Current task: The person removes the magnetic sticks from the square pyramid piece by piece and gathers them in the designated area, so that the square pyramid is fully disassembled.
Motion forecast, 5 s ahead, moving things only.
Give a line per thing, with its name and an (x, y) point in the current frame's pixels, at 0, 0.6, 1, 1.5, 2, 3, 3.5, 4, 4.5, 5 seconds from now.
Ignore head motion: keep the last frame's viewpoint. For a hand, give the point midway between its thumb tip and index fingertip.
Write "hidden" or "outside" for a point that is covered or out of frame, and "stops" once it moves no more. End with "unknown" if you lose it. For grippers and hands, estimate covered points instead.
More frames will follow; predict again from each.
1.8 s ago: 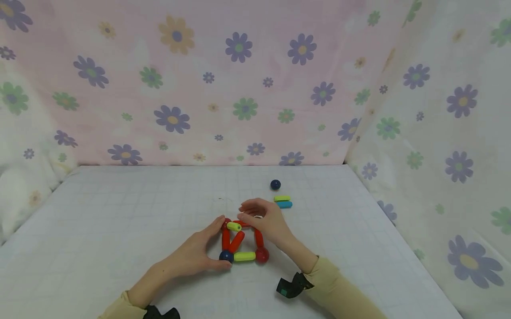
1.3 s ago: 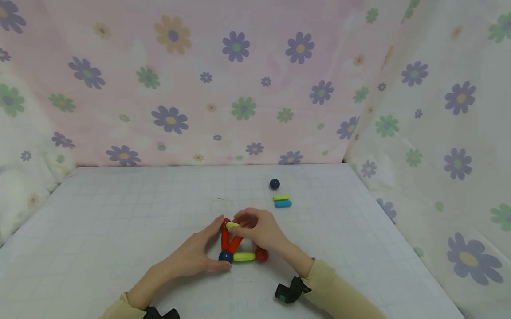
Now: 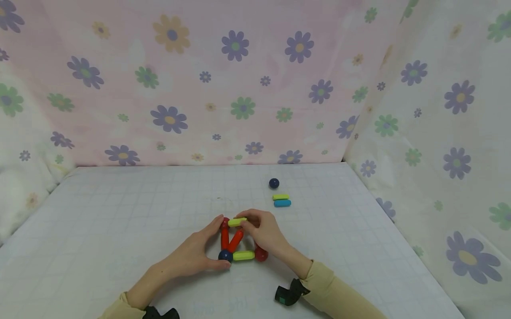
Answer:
yellow magnetic stick: (237, 222) (238, 221) (252, 220) (274, 211) (286, 205) (285, 213) stops
right hand: (241, 222) (242, 221) (259, 220) (283, 210) (297, 204) (296, 211) (297, 212) (298, 213) (298, 212) (278, 209)

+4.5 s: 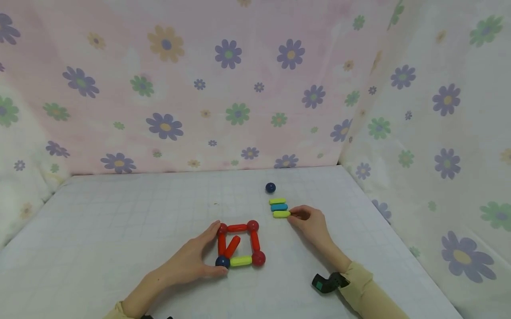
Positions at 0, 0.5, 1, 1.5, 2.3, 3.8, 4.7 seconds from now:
red magnetic stick: (232, 246) (232, 246) (232, 246) (233, 244) (234, 245) (236, 249) (261, 225)
right hand: (294, 215) (274, 213) (244, 225) (235, 241) (232, 251) (232, 257) (257, 228)

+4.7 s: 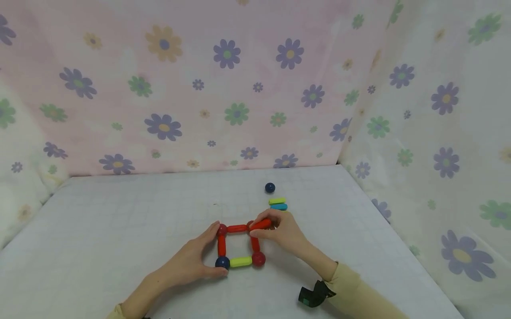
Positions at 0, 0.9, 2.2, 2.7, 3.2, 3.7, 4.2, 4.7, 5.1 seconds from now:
red magnetic stick: (260, 225) (288, 219) stops
right hand: (257, 228) (289, 219) (294, 220) (294, 220) (297, 216) (269, 214) (252, 215) (250, 225) (250, 227)

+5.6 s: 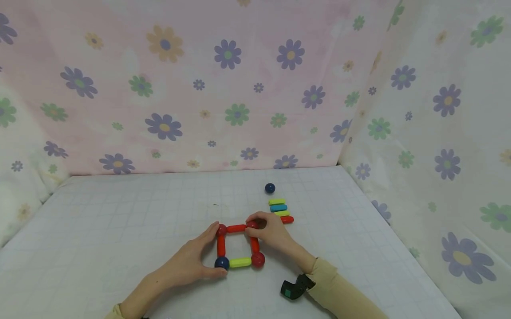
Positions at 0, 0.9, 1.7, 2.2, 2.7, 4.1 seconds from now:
red magnetic ball: (252, 226) (254, 227) (254, 227) (255, 223) (257, 218) (282, 188)
right hand: (250, 228) (257, 228) (257, 228) (258, 225) (259, 219) (288, 187)

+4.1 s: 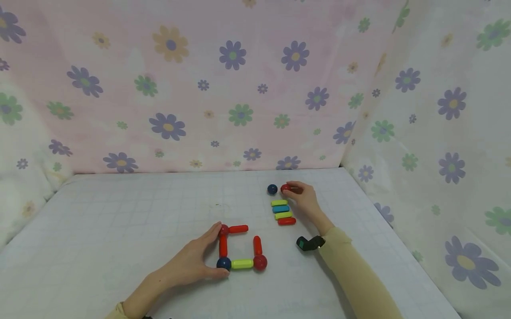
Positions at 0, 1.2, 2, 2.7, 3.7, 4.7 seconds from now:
red magnetic stick: (258, 245) (258, 245) (258, 245) (258, 245) (257, 244) (269, 246)
right hand: (290, 188) (289, 187) (293, 184) (267, 227) (260, 243) (268, 249)

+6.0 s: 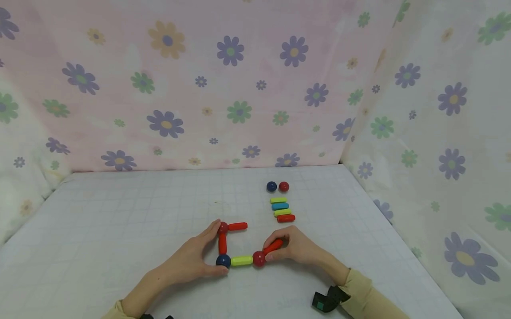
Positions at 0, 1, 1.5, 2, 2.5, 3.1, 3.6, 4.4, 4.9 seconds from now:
red magnetic stick: (273, 246) (286, 234) (296, 219) stops
right hand: (269, 254) (280, 238) (294, 221) (299, 223) (299, 223) (299, 222) (299, 221) (284, 218) (259, 247)

